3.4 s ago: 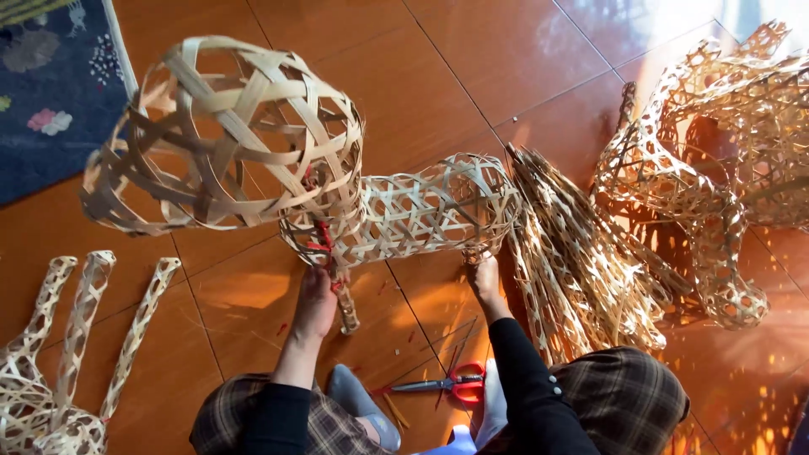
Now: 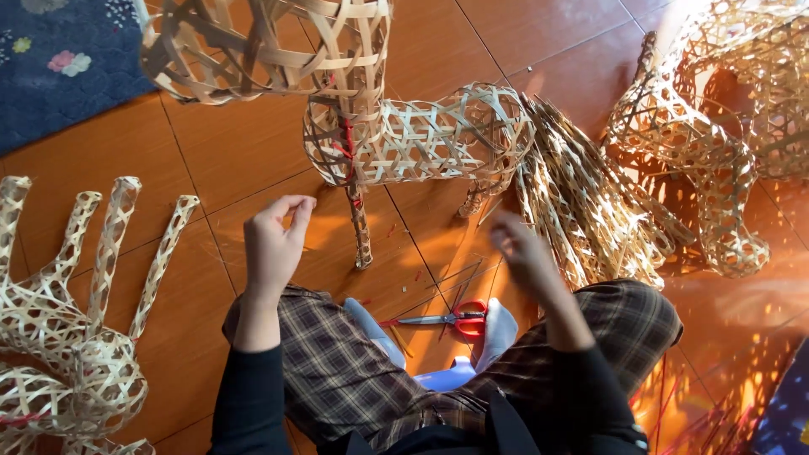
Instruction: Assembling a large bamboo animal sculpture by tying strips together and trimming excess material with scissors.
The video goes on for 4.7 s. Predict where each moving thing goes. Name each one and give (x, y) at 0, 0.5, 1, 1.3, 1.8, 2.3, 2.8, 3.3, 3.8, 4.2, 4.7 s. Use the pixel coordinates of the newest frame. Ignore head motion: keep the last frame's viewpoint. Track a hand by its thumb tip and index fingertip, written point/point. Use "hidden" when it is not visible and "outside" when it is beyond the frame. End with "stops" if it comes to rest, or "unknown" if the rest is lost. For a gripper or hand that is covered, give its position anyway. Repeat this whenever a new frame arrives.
woven bamboo animal sculpture with red ties: (367, 126) (377, 132) (448, 152) (438, 142) (435, 128) (358, 126) (337, 180) (339, 178) (357, 121) (395, 126) (401, 128)
left hand: (308, 201)/(311, 200) (330, 209)/(326, 205) (397, 229)/(383, 198) (388, 225)/(380, 197) (394, 226)/(380, 200) (382, 189)/(365, 163) (328, 232)/(315, 202) (316, 224)/(312, 210) (350, 199)/(340, 174) (379, 208)/(348, 162) (366, 219)/(360, 204)
right hand: (495, 257)/(503, 236) (353, 230)/(378, 190) (437, 244)/(437, 231) (459, 245)/(454, 232) (439, 227)/(449, 218) (422, 235)/(427, 210) (531, 188)/(532, 165) (524, 182)/(528, 189) (444, 233)/(446, 191) (428, 215)/(428, 191) (449, 224)/(436, 214)

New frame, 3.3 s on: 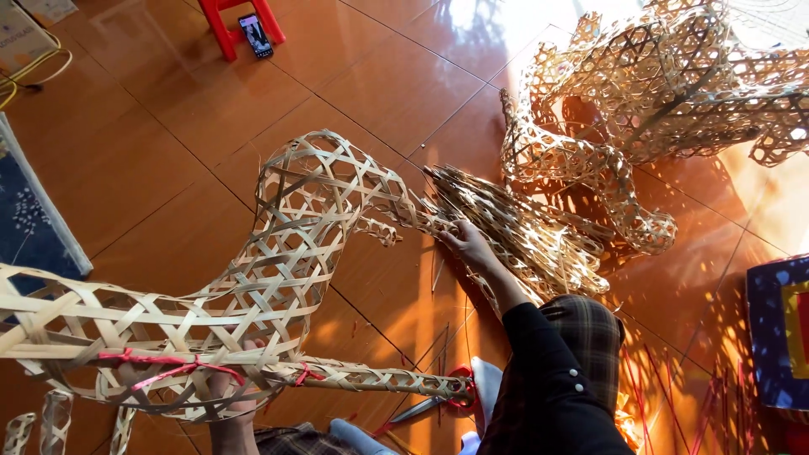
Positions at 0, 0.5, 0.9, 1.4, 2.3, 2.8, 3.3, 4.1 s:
woven bamboo animal sculpture with red ties: (247, 316) (247, 257) (287, 246) (302, 235) (275, 247) stops
red-handled scissors: (445, 398) (445, 398) (445, 398) (445, 398) (445, 398) (445, 398) (433, 361) (394, 362)
thin bamboo tying strip: hidden hidden hidden hidden hidden hidden (436, 315) (348, 332)
left hand: (249, 354)/(241, 341) (275, 317)/(260, 294) (308, 315)/(264, 280) (305, 322)/(296, 308) (279, 308)/(261, 290) (301, 348)/(290, 330) (312, 340)/(305, 322) (359, 347)/(359, 353)
right hand: (440, 234)/(446, 238) (381, 312)/(371, 270) (360, 299)/(355, 275) (388, 295)/(373, 289) (346, 334)/(340, 312) (450, 328)/(457, 331) (436, 320)/(436, 318) (351, 338)/(344, 328)

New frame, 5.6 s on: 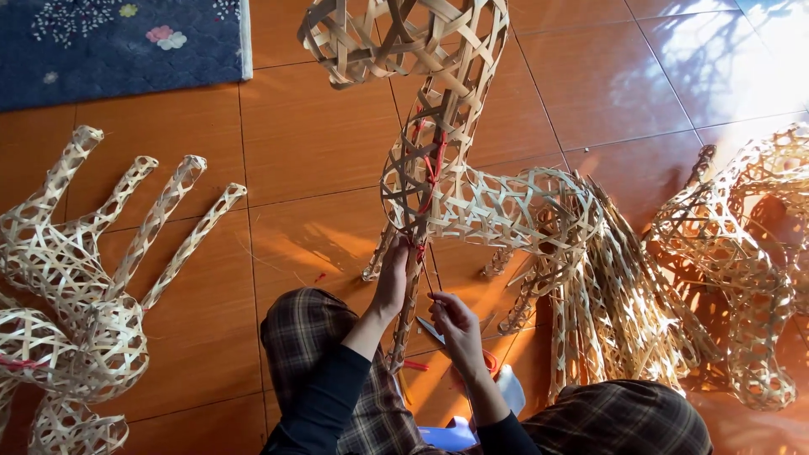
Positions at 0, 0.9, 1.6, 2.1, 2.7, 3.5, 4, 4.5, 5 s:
woven bamboo animal sculpture with red ties: (449, 177) (449, 180) (444, 184) (444, 183) (446, 185) (446, 185) (445, 187) (444, 188) (452, 195)
left hand: (404, 243)/(422, 249) (421, 254)/(431, 246) (419, 254)/(426, 248) (418, 254)/(426, 251) (416, 256)/(423, 255) (419, 256)/(425, 248) (422, 260)/(423, 248) stops
right hand: (434, 308)/(429, 296) (431, 289)/(427, 283) (434, 296)/(435, 288) (438, 298)/(437, 287) (437, 309)/(436, 297) (426, 287)/(424, 276) (425, 287)/(427, 283) (428, 287)/(431, 283) (433, 281)/(436, 279)

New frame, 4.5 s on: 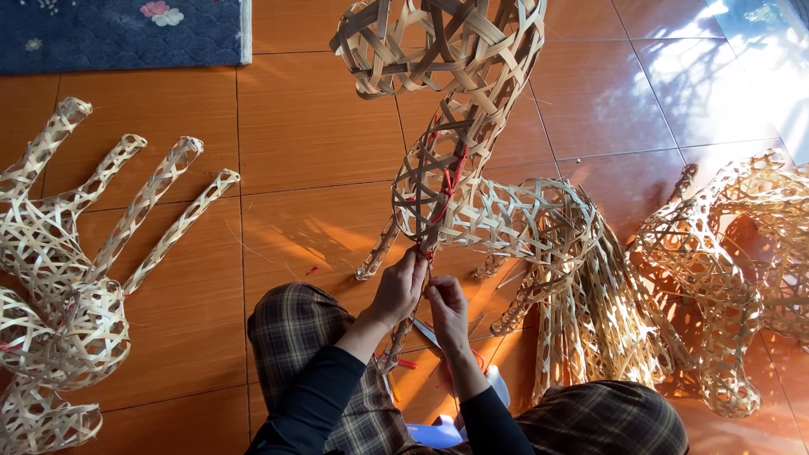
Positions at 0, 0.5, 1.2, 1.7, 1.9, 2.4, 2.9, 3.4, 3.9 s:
left hand: (427, 261)/(430, 251) (430, 264)/(434, 257) (427, 261)/(432, 257) (428, 264)/(432, 258) (429, 264)/(433, 262) (424, 263)/(428, 261) (424, 263)/(428, 259) (426, 257)/(434, 260) (432, 262)/(441, 271)
right hand: (427, 288)/(430, 283) (433, 282)/(436, 280) (432, 287)/(431, 272) (429, 288)/(429, 270) (429, 292)/(429, 271) (436, 290)/(432, 271) (439, 294)/(436, 272) (441, 291)/(438, 270) (445, 290)/(441, 267)

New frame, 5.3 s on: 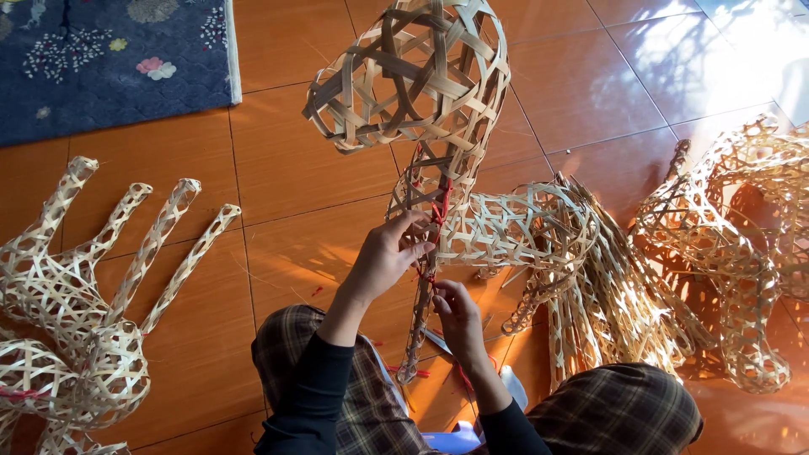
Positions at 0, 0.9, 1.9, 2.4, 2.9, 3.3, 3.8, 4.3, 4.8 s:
left hand: (430, 245)/(427, 218) (429, 239)/(430, 215) (420, 235)/(424, 218) (429, 241)/(414, 213) (434, 245)/(425, 223) (435, 246)/(424, 231) (440, 247)/(430, 238) (441, 240)/(428, 246) (437, 247)/(419, 241)
right hand: (436, 298)/(435, 285) (436, 299)/(436, 284) (433, 295)/(441, 291) (449, 280)/(451, 280) (439, 281)/(441, 279) (440, 283)/(440, 285) (440, 283)/(441, 287) (439, 281)/(439, 284) (436, 280)/(435, 280)

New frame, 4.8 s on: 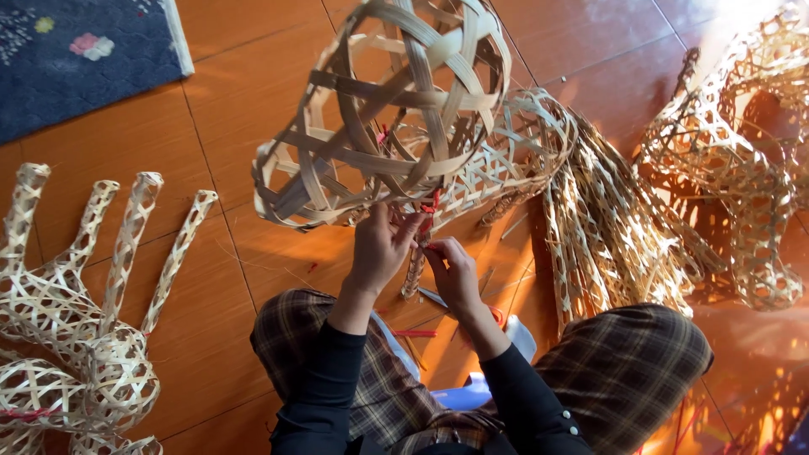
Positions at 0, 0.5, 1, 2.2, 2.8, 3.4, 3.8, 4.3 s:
woven bamboo animal sculpture with red ties: (436, 162) (422, 155) (416, 141) (416, 166) (420, 174) (437, 180) (426, 178) (436, 182)
thin bamboo tying strip: hidden (489, 292) (487, 281) (436, 239) (436, 244) (445, 244) stops
left hand: (421, 217)/(402, 212) (414, 201)/(401, 172) (402, 200)/(387, 164) (406, 208)/(375, 186) (416, 209)/(385, 179) (425, 213)/(384, 179) (427, 203)/(369, 166) (429, 182)/(402, 186)
right hand: (427, 249)/(427, 249) (502, 295)/(500, 296) (481, 287)/(485, 293) (445, 250)/(437, 240) (440, 256)/(440, 246) (454, 253)/(450, 246) stops

